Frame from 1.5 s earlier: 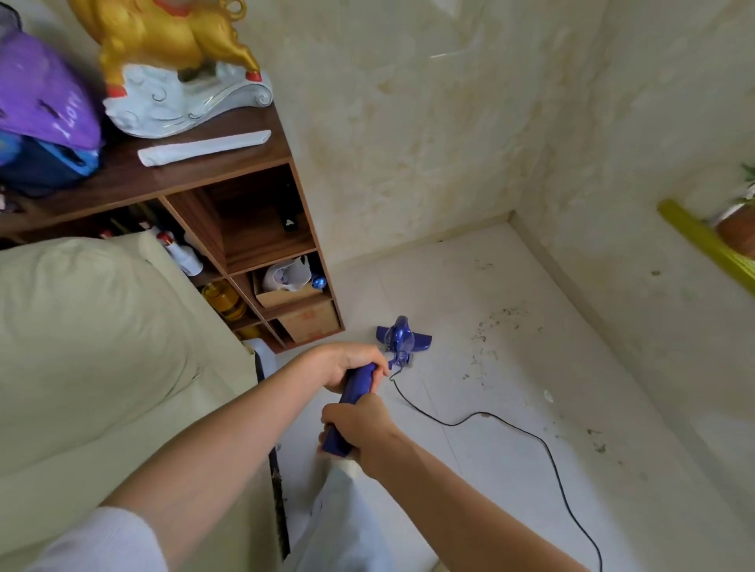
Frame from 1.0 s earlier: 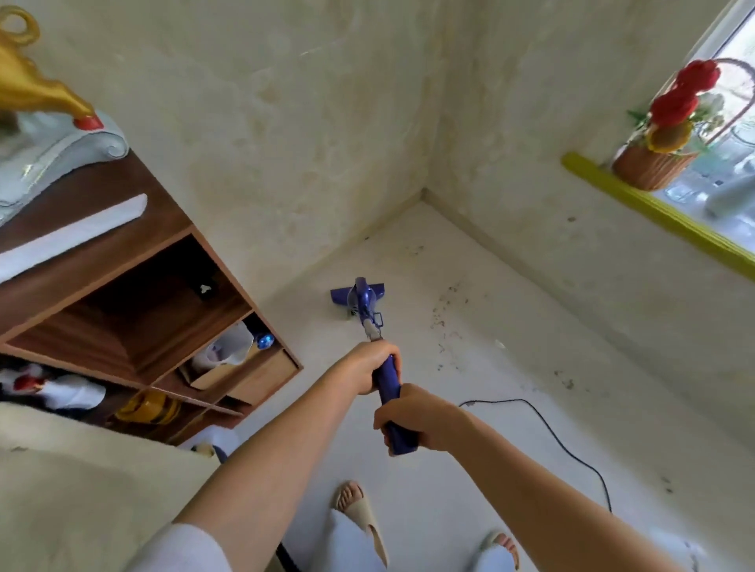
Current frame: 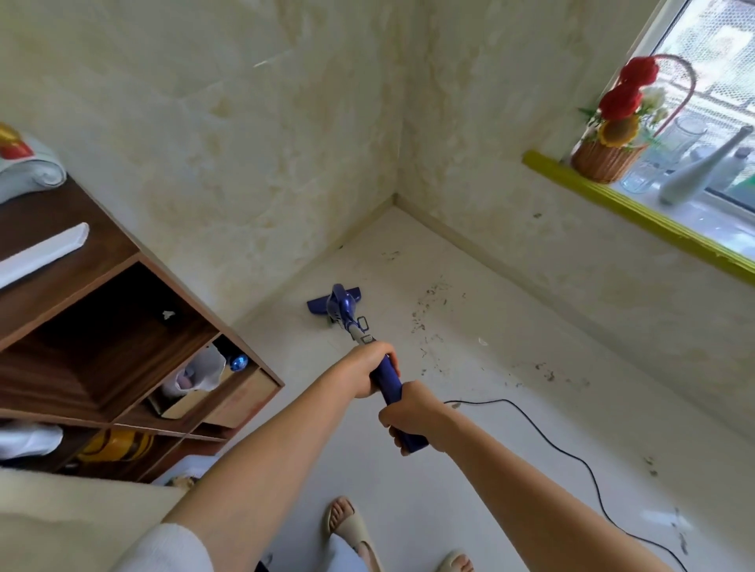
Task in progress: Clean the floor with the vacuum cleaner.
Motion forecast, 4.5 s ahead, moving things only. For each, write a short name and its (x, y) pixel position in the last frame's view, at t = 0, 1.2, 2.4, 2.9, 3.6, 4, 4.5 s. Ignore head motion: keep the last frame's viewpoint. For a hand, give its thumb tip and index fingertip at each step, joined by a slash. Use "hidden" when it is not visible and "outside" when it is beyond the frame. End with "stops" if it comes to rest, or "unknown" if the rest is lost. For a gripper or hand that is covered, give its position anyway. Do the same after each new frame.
blue corded stick vacuum cleaner: (365, 339) (403, 308) (466, 320) (430, 312) (363, 241) (371, 238) (418, 269)
left hand: (393, 364)/(392, 366) (406, 305)/(409, 302) (464, 319)/(469, 315) (437, 312)/(436, 303) (370, 245)/(368, 234) (379, 244)/(378, 233) (429, 270)/(428, 268)
right hand: (387, 419)/(386, 407) (425, 341)/(419, 336) (475, 357)/(483, 356) (428, 349)/(431, 342) (353, 267)/(356, 260) (365, 268)/(366, 262) (423, 304)/(422, 296)

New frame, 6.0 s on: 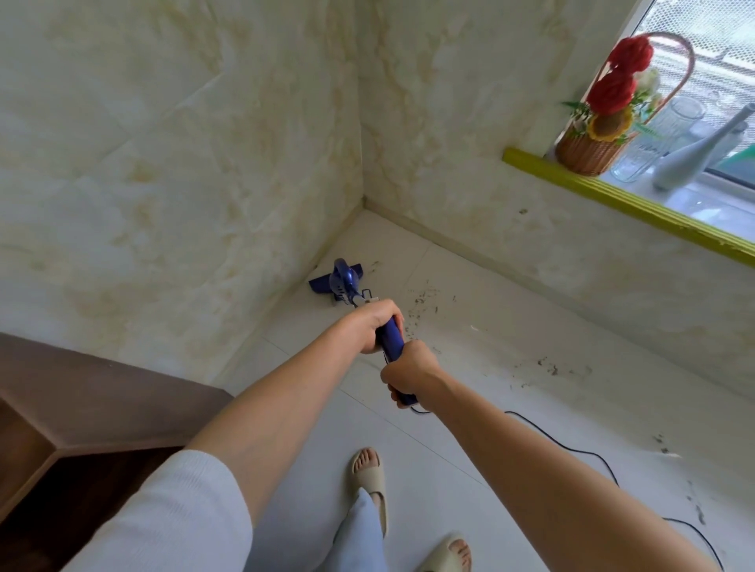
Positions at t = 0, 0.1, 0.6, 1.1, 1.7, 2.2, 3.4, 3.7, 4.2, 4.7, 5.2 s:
blue corded stick vacuum cleaner: (388, 334) (394, 342) (393, 446) (366, 390) (344, 278) (365, 288) (331, 292) (357, 294) (369, 393) (403, 517) (319, 412)
left hand: (397, 330)/(398, 330) (404, 339)/(404, 339) (417, 428)/(416, 431) (386, 382)/(386, 381) (361, 277)/(355, 272) (378, 290)/(374, 285) (354, 288)/(345, 286) (375, 290)/(368, 288) (390, 381)/(384, 383) (427, 498)/(425, 504) (349, 413)/(352, 409)
right hand: (391, 376)/(392, 362) (396, 386)/(398, 372) (367, 516)/(376, 478) (333, 445)/(343, 423) (315, 311)/(327, 301) (351, 326)/(359, 314) (302, 326)/(316, 313) (334, 328)/(345, 317) (346, 441)/(359, 422) outside/(380, 556) (268, 454)/(288, 434)

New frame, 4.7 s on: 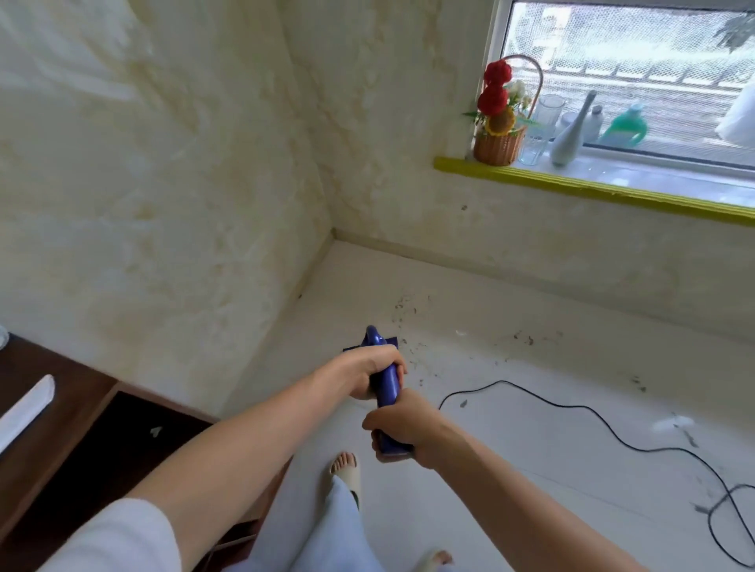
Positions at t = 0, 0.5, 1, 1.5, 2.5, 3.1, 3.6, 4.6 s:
blue corded stick vacuum cleaner: (385, 382) (311, 331) (320, 288) (336, 289) (339, 288) (348, 260) (348, 275) (354, 398)
left hand: (404, 376)/(400, 373) (336, 334)/(337, 330) (337, 291)/(334, 283) (353, 288)/(348, 282) (356, 288)/(354, 283) (365, 261)/(361, 255) (363, 275)/(359, 270) (376, 388)/(373, 386)
right hand: (367, 429)/(372, 410) (277, 357)/(290, 347) (295, 312)/(308, 304) (317, 313)/(329, 308) (317, 313)/(329, 304) (328, 280)/(340, 276) (325, 297)/(338, 290) (330, 445)/(340, 425)

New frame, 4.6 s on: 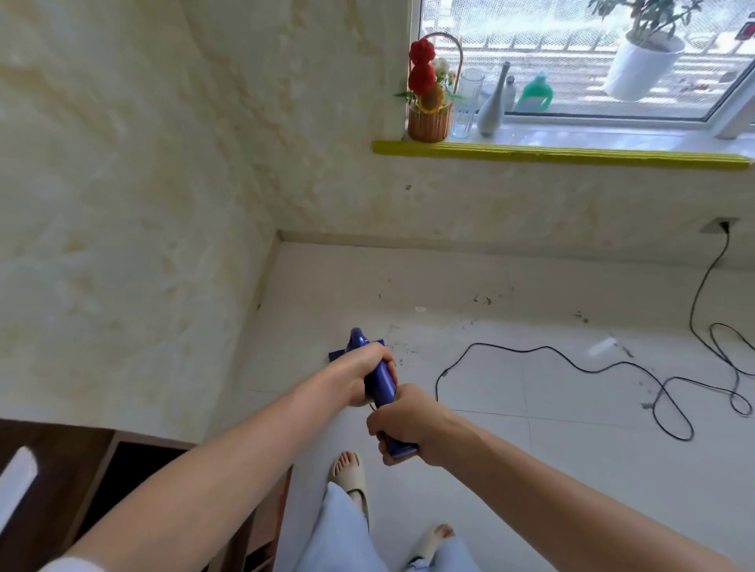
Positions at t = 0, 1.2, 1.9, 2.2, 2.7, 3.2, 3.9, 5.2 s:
blue corded stick vacuum cleaner: (379, 381) (317, 280) (348, 319) (416, 373) (426, 487) (432, 509) (457, 490) (477, 417)
left hand: (394, 367)/(392, 365) (329, 275)/(326, 271) (357, 314)/(357, 309) (419, 362)/(422, 363) (430, 463)/(433, 461) (440, 487)/(444, 490) (474, 470)/(479, 466) (484, 401)/(486, 398)
right hand: (374, 429)/(374, 409) (302, 309)/(315, 299) (345, 357)/(346, 343) (432, 417)/(427, 403) (455, 563)/(439, 523) outside/(434, 553) (448, 564)/(440, 532) (479, 473)/(475, 449)

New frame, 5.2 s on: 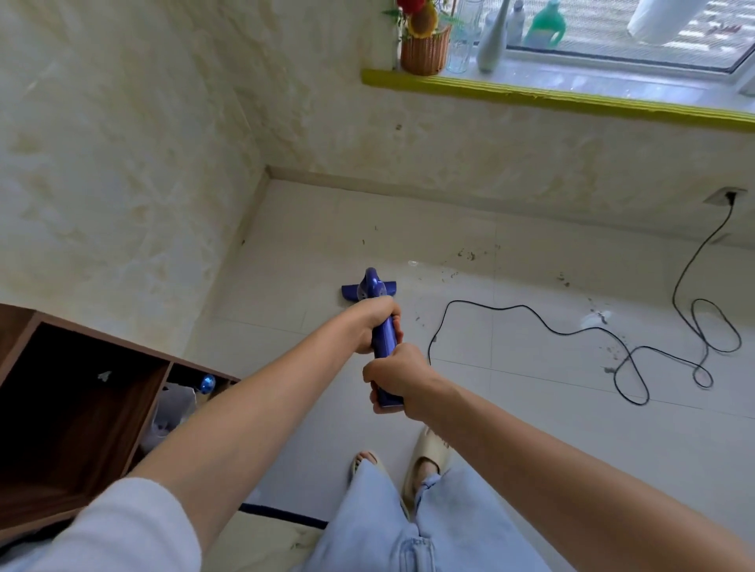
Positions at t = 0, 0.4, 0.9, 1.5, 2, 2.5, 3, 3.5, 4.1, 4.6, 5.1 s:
blue corded stick vacuum cleaner: (383, 336) (381, 305) (373, 251) (326, 189) (336, 212) (343, 268) (324, 249) (328, 195) (351, 203) (342, 266) (293, 247)
left hand: (398, 325)/(398, 321) (399, 298)/(401, 293) (389, 249)/(389, 242) (341, 191)/(337, 182) (350, 209)/(346, 203) (361, 262)/(358, 258) (346, 248)/(343, 242) (344, 195)/(339, 189) (365, 202)/(361, 193) (365, 268)/(362, 259) (323, 252)/(326, 252)
right hand: (370, 381)/(373, 362) (367, 346)/(368, 328) (365, 283)/(366, 273) (312, 214)/(319, 207) (325, 239)/(330, 233) (328, 301)/(329, 289) (308, 280)/(313, 268) (314, 221)/(320, 213) (341, 226)/(348, 220) (320, 293)/(324, 282) (249, 261)/(270, 252)

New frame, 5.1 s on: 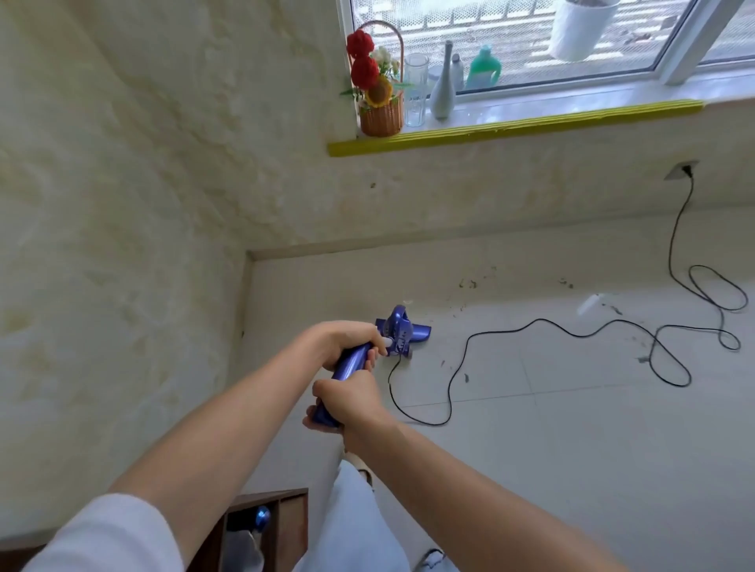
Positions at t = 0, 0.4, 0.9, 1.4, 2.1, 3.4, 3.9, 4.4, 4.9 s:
blue corded stick vacuum cleaner: (353, 361) (362, 312) (382, 282) (435, 319) (443, 344) (445, 293) (483, 341) (408, 333) (405, 296)
left hand: (383, 355)/(387, 355) (382, 311)/(377, 306) (397, 281)/(394, 276) (449, 315)/(448, 310) (462, 341)/(459, 333) (459, 291)/(457, 286) (496, 338)/(494, 332) (430, 338)/(436, 335) (426, 301)/(425, 296)
right hand: (316, 395)/(328, 373) (338, 341)/(346, 325) (362, 311)/(371, 302) (432, 355)/(433, 342) (432, 377)/(435, 361) (441, 326)/(447, 315) (485, 381)/(484, 366) (370, 357)/(380, 346) (372, 315)/(382, 306)

